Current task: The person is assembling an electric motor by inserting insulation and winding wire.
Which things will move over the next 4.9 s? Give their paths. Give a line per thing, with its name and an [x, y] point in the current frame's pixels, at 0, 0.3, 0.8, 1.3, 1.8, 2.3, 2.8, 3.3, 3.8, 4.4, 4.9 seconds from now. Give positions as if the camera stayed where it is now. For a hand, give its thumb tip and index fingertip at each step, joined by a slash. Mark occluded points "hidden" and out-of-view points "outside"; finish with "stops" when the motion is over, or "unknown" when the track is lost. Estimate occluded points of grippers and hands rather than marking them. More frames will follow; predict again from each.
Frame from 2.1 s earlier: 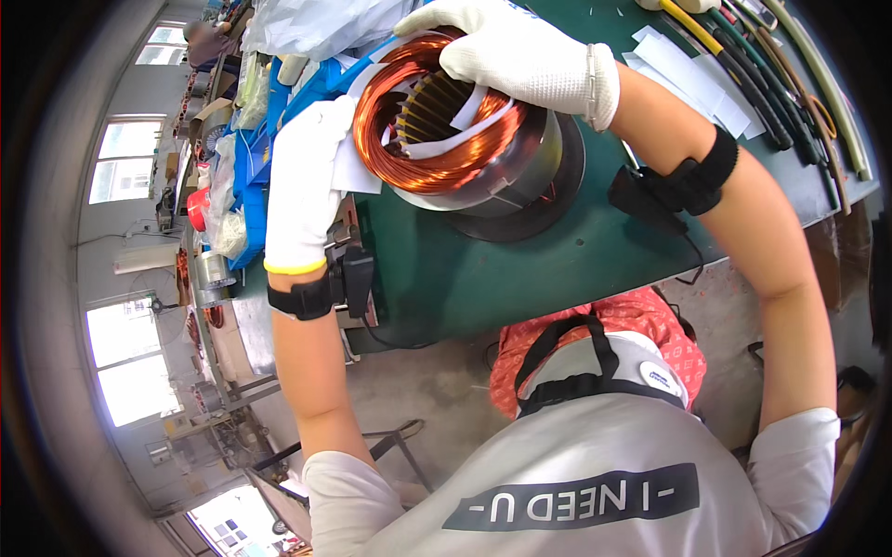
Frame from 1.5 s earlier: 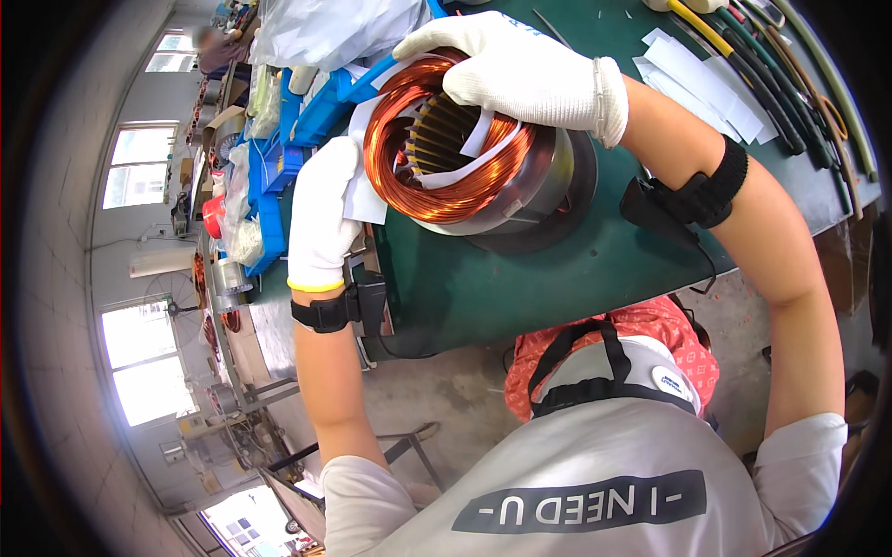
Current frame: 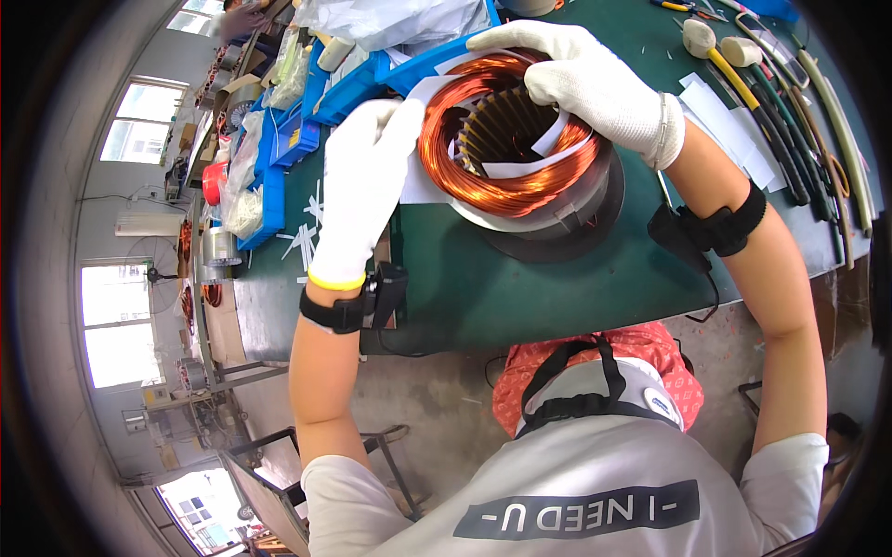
white insulation paper sheet: [421, 156] [364, 179] [413, 179] [415, 143] [398, 139] [412, 144] [411, 145] [412, 140] [415, 149] [441, 75] [446, 72]
left hand: [414, 108]/[411, 128] [351, 151]/[358, 153] [402, 133]/[404, 134] [411, 111]/[414, 118] [415, 110]/[413, 111] [401, 104]/[415, 104] [392, 90]/[428, 91] [420, 94]/[413, 117] [420, 100]/[420, 129] [433, 91]/[431, 88] [442, 89]/[429, 86]
right hand: [544, 85]/[475, 45] [525, 80]/[492, 45] [538, 88]/[494, 46] [540, 82]/[493, 40] [538, 89]/[493, 48] [530, 87]/[490, 50] [518, 77]/[487, 42] [517, 76]/[478, 50] [516, 72]/[471, 55] [519, 57]/[481, 48] [515, 48]/[477, 45]

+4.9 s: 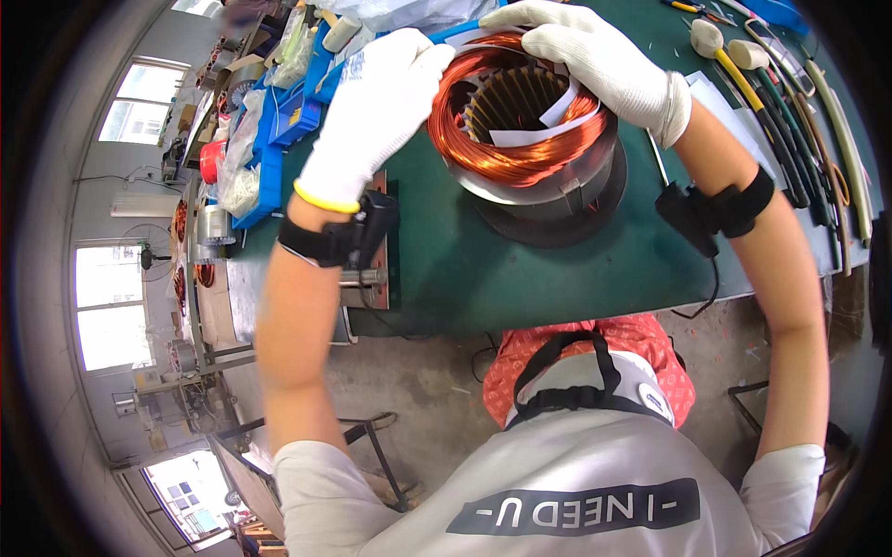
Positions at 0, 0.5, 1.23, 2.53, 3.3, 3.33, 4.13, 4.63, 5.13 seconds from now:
stator with copper windings: [524, 123] [521, 136] [529, 124] [502, 133] [523, 115] [527, 112] [525, 121] [518, 122] [518, 127]
white insulation paper sheet: [453, 50] [413, 104] [468, 35] hidden hidden hidden hidden hidden hidden
white insulation paper sheet: hidden hidden [722, 134] [598, 207] [549, 209] [554, 211] [421, 157] [412, 125] [409, 126]
left hand: [449, 67]/[435, 64] [450, 60]/[416, 93] [464, 108]/[458, 68] [564, 298]/[552, 267] [477, 211]/[479, 201] [479, 209]/[479, 201] [419, 92]/[419, 104] [419, 72]/[421, 75] [418, 77]/[427, 83]
right hand: [524, 30]/[486, 26] [490, 47]/[471, 53] [754, 142]/[727, 118] [588, 214]/[586, 176] [595, 163]/[564, 87] [597, 157]/[570, 88] [543, 61]/[499, 33] [540, 52]/[503, 34] [540, 51]/[510, 31]

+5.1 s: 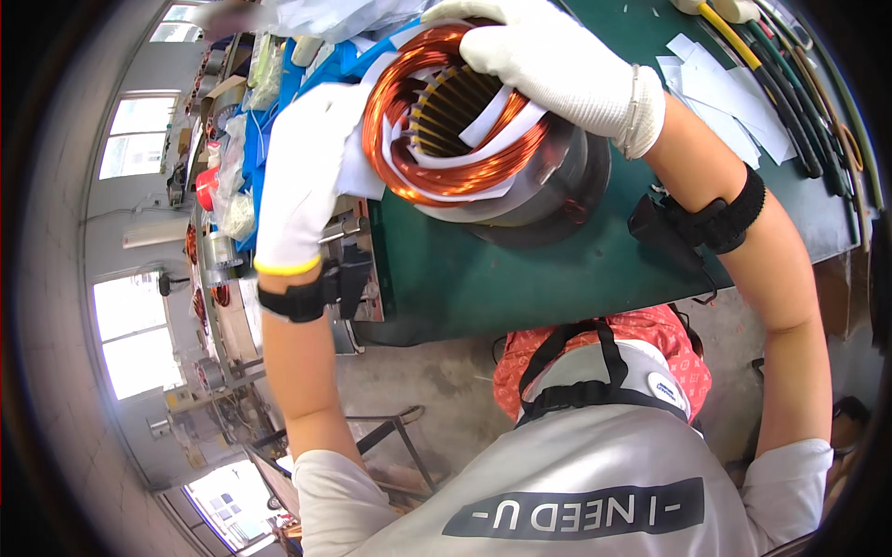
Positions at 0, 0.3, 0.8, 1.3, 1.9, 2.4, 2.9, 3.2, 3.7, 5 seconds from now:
stator with copper windings: [474, 128] [477, 126] [484, 118] [482, 127] [481, 121] [486, 118] [495, 118] [488, 110] [494, 113] [434, 167]
white insulation paper sheet: [362, 146] [364, 147] [379, 115] [381, 78] [364, 107] [377, 106] [432, 51] [392, 82] hidden hidden
white insulation paper sheet: hidden hidden hidden hidden hidden hidden hidden hidden [715, 98] [496, 153]
left hand: [361, 95]/[375, 96] [361, 97]/[377, 104] [375, 85]/[381, 85] [373, 91]/[370, 105] [387, 62]/[371, 89] [368, 79]/[385, 86] [413, 41]/[442, 36] [347, 79]/[380, 54] [418, 102]/[395, 61] [380, 229]/[383, 214]
right hand: [474, 43]/[445, 25] [475, 42]/[436, 24] [462, 26]/[441, 29] [464, 25]/[436, 29] [419, 37]/[424, 27] [426, 49]/[436, 31] [444, 34]/[454, 27] outside [747, 108]/[727, 75] [462, 160]/[416, 104]

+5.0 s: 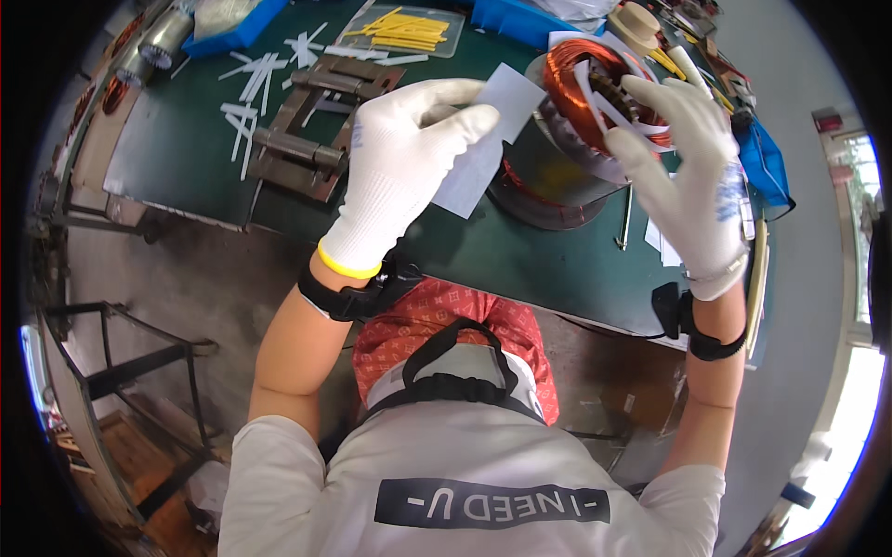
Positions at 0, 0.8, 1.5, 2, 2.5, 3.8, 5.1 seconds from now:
stator with copper windings: [592, 118] [598, 115] [595, 116] [581, 119] [567, 117] [553, 118] [553, 120]
white insulation paper sheet: [485, 142] [614, 195] [501, 131] [423, 61] [400, 43] [428, 29] [423, 28]
left hand: [494, 110]/[487, 102] [540, 134]/[528, 128] [531, 61]/[518, 61] [559, 31]/[552, 31] [551, 25]/[533, 30] [534, 19]/[519, 22] [557, 23]/[530, 31]
right hand: [622, 135]/[639, 90] [626, 150]/[644, 86] [642, 124]/[657, 93] [635, 86]/[609, 51] [627, 88]/[605, 55] [614, 79]/[592, 54] [617, 66]/[605, 75]

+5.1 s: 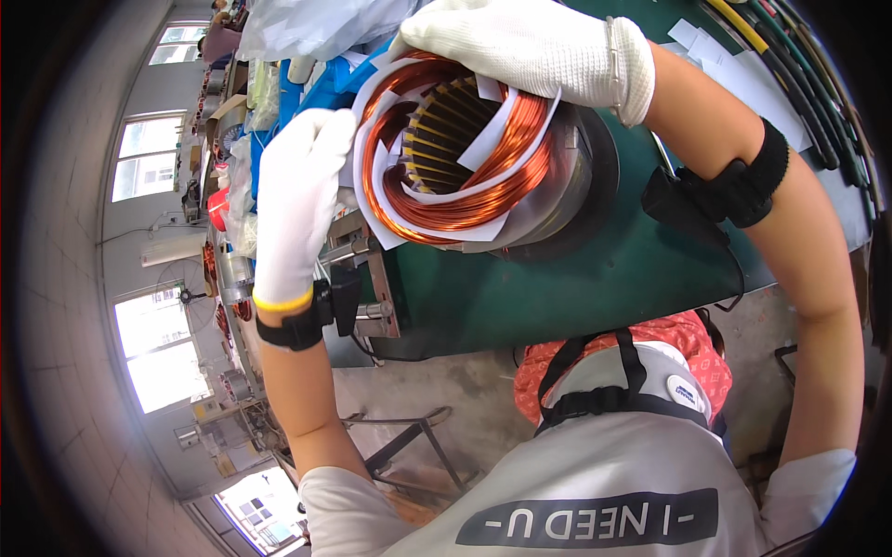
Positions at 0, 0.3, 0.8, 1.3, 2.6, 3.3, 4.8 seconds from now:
stator with copper windings: [471, 153] [477, 148] [486, 134] [490, 132] [490, 127] [488, 133] [504, 139]
white insulation paper sheet: [355, 146] [365, 136] [366, 127] [371, 110] [380, 84] [382, 92] hidden
left hand: [353, 105]/[358, 128] [356, 110]/[359, 126] [365, 97]/[369, 115] [375, 76]/[364, 107] [349, 57]/[390, 26] [378, 81]/[379, 84] [471, 130]/[442, 43]
right hand: [430, 56]/[448, 65] [429, 28]/[440, 63] [404, 50]/[426, 35] [422, 42]/[435, 35] [439, 47]/[454, 19] [417, 48]/[445, 31] unknown

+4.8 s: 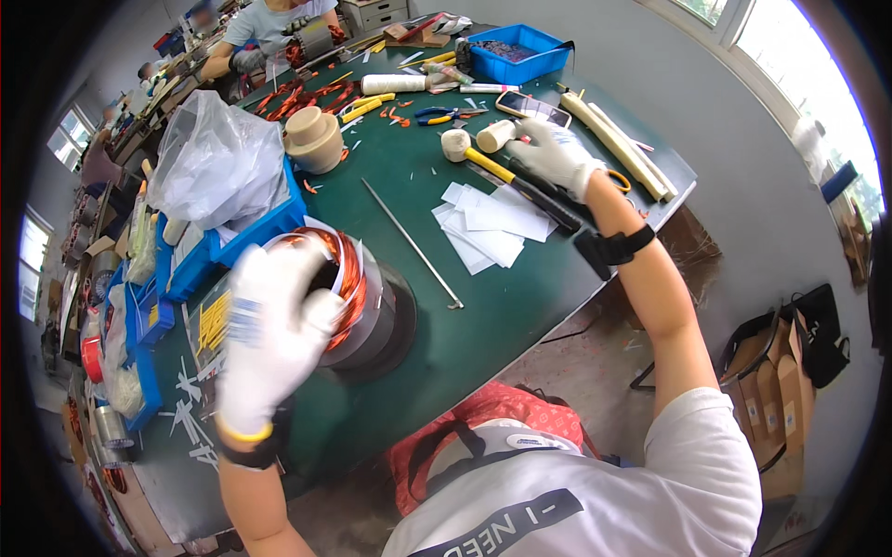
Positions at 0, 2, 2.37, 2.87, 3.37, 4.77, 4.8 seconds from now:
stator with copper windings: [337, 295] [319, 300] [319, 299] [308, 304] [313, 298] stops
scissors with orange and green handles: [613, 178] [434, 298] [419, 288] [371, 264] [428, 289] [409, 274] [407, 275]
left hand: [323, 288]/[307, 239] [276, 269]/[289, 234] [277, 284]/[277, 246] [274, 295]/[255, 277] [278, 273]/[290, 234] stops
right hand: [512, 145]/[518, 140] [492, 318]/[474, 264] [484, 313]/[475, 247] [395, 276]/[395, 197] [493, 326]/[485, 254] [468, 306]/[460, 239] [465, 304]/[459, 239]

